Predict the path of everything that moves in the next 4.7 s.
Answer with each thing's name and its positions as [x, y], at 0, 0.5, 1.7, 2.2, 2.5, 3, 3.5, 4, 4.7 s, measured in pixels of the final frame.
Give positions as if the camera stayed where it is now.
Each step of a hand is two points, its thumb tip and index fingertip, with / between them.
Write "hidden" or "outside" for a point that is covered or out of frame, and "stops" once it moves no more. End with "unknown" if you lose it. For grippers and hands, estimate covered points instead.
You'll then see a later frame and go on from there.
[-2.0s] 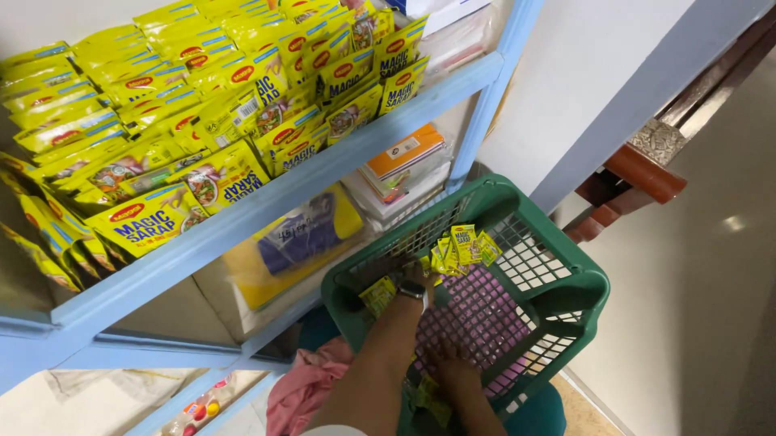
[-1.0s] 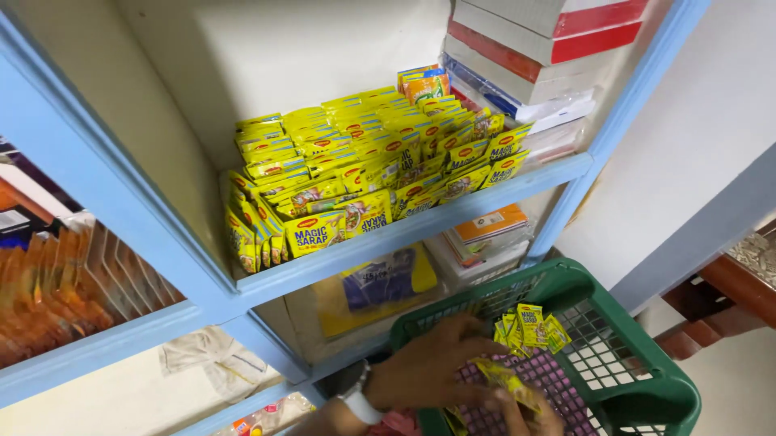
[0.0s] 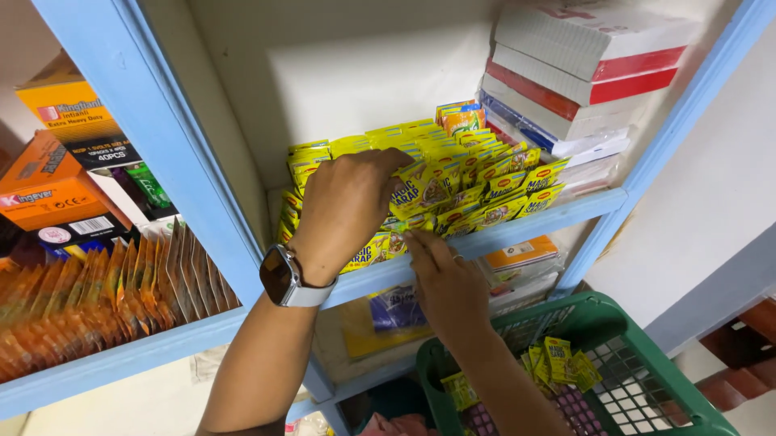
yellow Magic Sarap seasoning sachet: [416, 190] [417, 225] hidden hidden hidden hidden hidden hidden hidden
yellow Magic Sarap seasoning sachet: hidden hidden [561, 351] [579, 358] [570, 363] [562, 389] [540, 422] [555, 380] [473, 163]
left hand: [398, 177]/[408, 159] [407, 208]/[413, 203] [441, 271]/[451, 246] [568, 386]/[574, 382] [569, 389]/[581, 369] [571, 380]/[576, 371] [540, 398]/[543, 394] [539, 397]/[554, 385] [449, 160]/[468, 149]
right hand: [416, 268]/[408, 235] [410, 293]/[411, 255] [430, 355]/[453, 302] outside outside outside unknown

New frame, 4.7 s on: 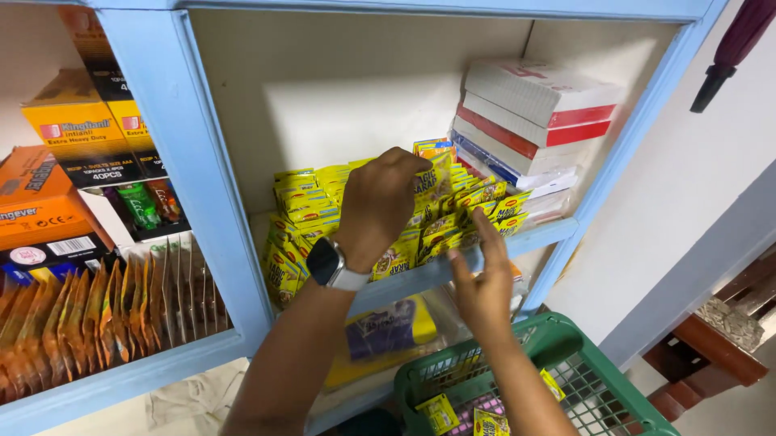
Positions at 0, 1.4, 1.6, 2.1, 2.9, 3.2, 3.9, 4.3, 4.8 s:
yellow Magic Sarap seasoning sachet: hidden hidden hidden hidden hidden [503, 410] [499, 421] [485, 427] [497, 418]
left hand: [411, 178]/[427, 170] [452, 222]/[447, 195] [461, 215]/[455, 185] [495, 224]/[487, 190] [527, 216]/[517, 188] [527, 218]/[514, 187] outside outside [496, 426]/[498, 405]
right hand: [453, 250]/[475, 216] [396, 263]/[452, 224] [405, 265]/[456, 224] [481, 237]/[516, 215] [479, 234]/[483, 215] [492, 247]/[514, 217] outside/[506, 421] outside/[487, 422] [500, 426]/[498, 413]

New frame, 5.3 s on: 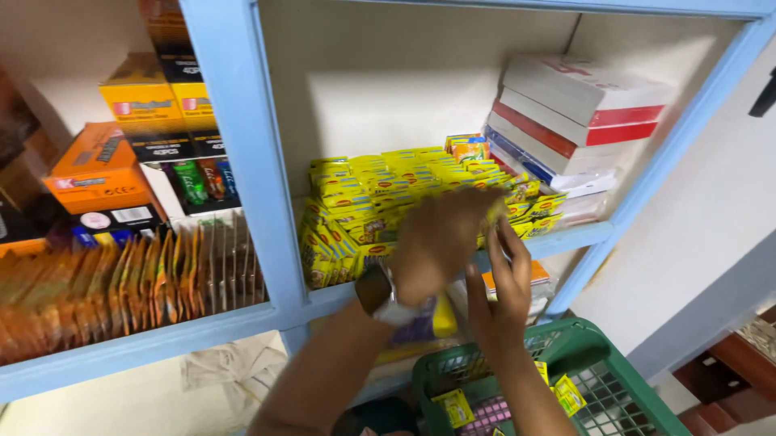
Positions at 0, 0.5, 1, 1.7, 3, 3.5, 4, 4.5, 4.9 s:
yellow Magic Sarap seasoning sachet: hidden hidden hidden hidden [514, 414] outside [503, 431] [497, 322] [428, 144]
left hand: [485, 225]/[500, 201] [389, 158]/[395, 149] [390, 174]/[389, 173] [392, 216]/[388, 200] [494, 360]/[506, 326] outside [507, 435]/[506, 419] [495, 325]/[496, 289] [418, 140]/[425, 114]
right hand: [476, 269]/[491, 232] [389, 237]/[386, 227] [396, 249]/[392, 235] [377, 258]/[402, 205] [496, 326]/[527, 286] outside outside/[502, 430] [504, 353]/[515, 316] [409, 238]/[427, 189]

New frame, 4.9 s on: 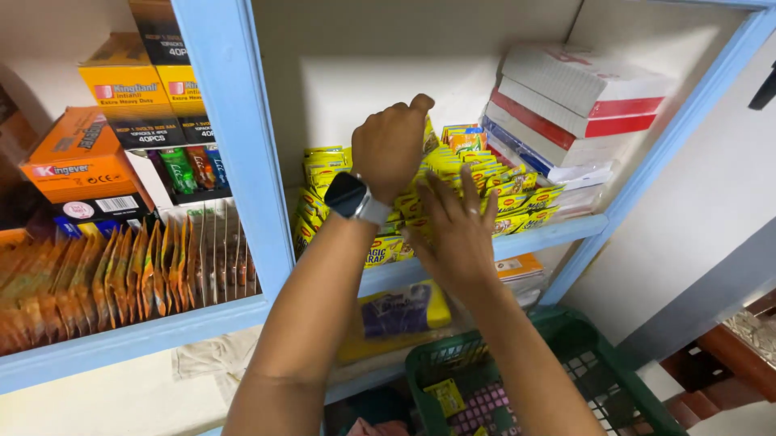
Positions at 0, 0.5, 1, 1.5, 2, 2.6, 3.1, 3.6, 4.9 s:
yellow Magic Sarap seasoning sachet: [428, 136] [415, 178] hidden hidden hidden hidden hidden hidden hidden
yellow Magic Sarap seasoning sachet: hidden hidden hidden hidden hidden hidden outside [496, 434] [415, 148]
left hand: [417, 132]/[425, 106] [410, 151]/[415, 145] [425, 181]/[422, 177] [455, 192]/[443, 192] [473, 208]/[452, 169] [494, 253]/[491, 196] outside/[508, 414] outside [410, 147]/[411, 135]
right hand: [407, 230]/[425, 182] [408, 235]/[419, 216] [411, 240]/[417, 210] [417, 238]/[458, 196] [430, 254]/[475, 210] [466, 283]/[509, 235] outside/[505, 405] outside/[501, 430] [420, 226]/[437, 183]

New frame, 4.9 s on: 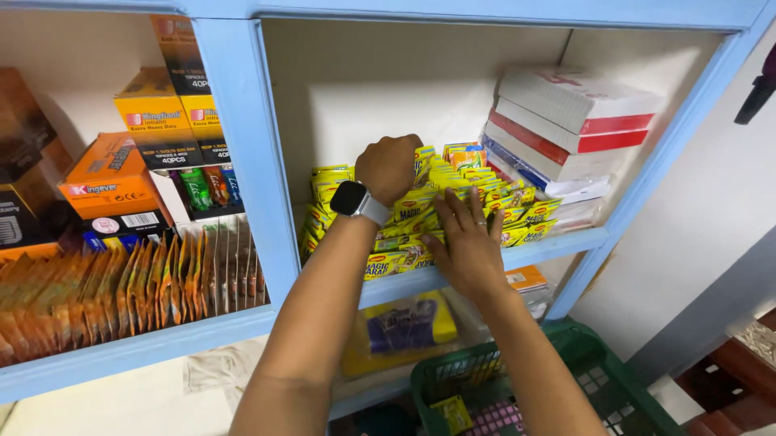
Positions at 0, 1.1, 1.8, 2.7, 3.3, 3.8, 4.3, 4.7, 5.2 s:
yellow Magic Sarap seasoning sachet: [421, 166] [423, 196] [424, 200] hidden hidden hidden hidden hidden hidden
yellow Magic Sarap seasoning sachet: hidden hidden hidden [512, 429] outside outside [470, 234] [403, 204] [407, 216]
left hand: [416, 165]/[417, 154] [411, 202]/[415, 194] [412, 197]/[419, 189] [482, 292]/[501, 266] outside [493, 434]/[506, 412] [429, 252]/[446, 230] [372, 202]/[389, 174] [379, 225]/[395, 205]
right hand: [427, 238]/[442, 198] [430, 226]/[433, 206] [436, 235]/[456, 193] [474, 303]/[496, 262] outside outside [475, 280]/[487, 251] [395, 260]/[402, 233] [400, 265]/[401, 231]

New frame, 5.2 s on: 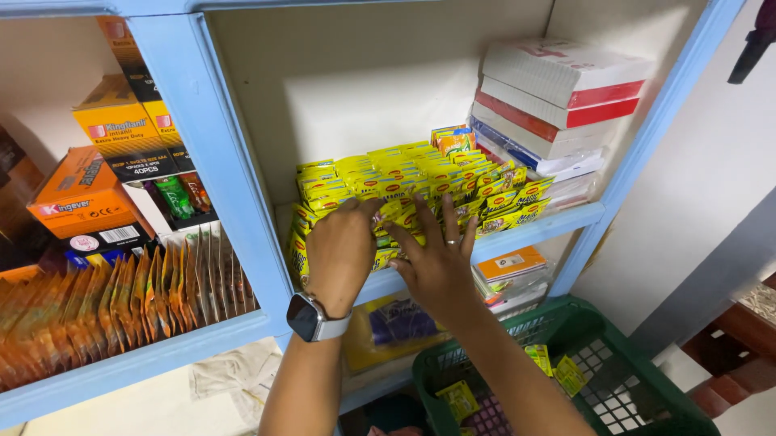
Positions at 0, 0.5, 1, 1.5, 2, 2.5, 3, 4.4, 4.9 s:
yellow Magic Sarap seasoning sachet: hidden hidden hidden outside outside outside [505, 416] [416, 195] hidden
left hand: [364, 223]/[380, 202] [409, 238]/[393, 202] [416, 242]/[390, 203] [511, 372]/[518, 330] [496, 431]/[498, 421] [498, 432]/[496, 427] [516, 405]/[503, 413] [419, 197]/[426, 179] [428, 211]/[420, 183]
right hand: [389, 262]/[388, 227] [406, 244]/[440, 207] [406, 250]/[434, 202] [482, 318]/[508, 279] outside outside [510, 431]/[507, 413] [420, 244]/[427, 214] [414, 246]/[453, 191]

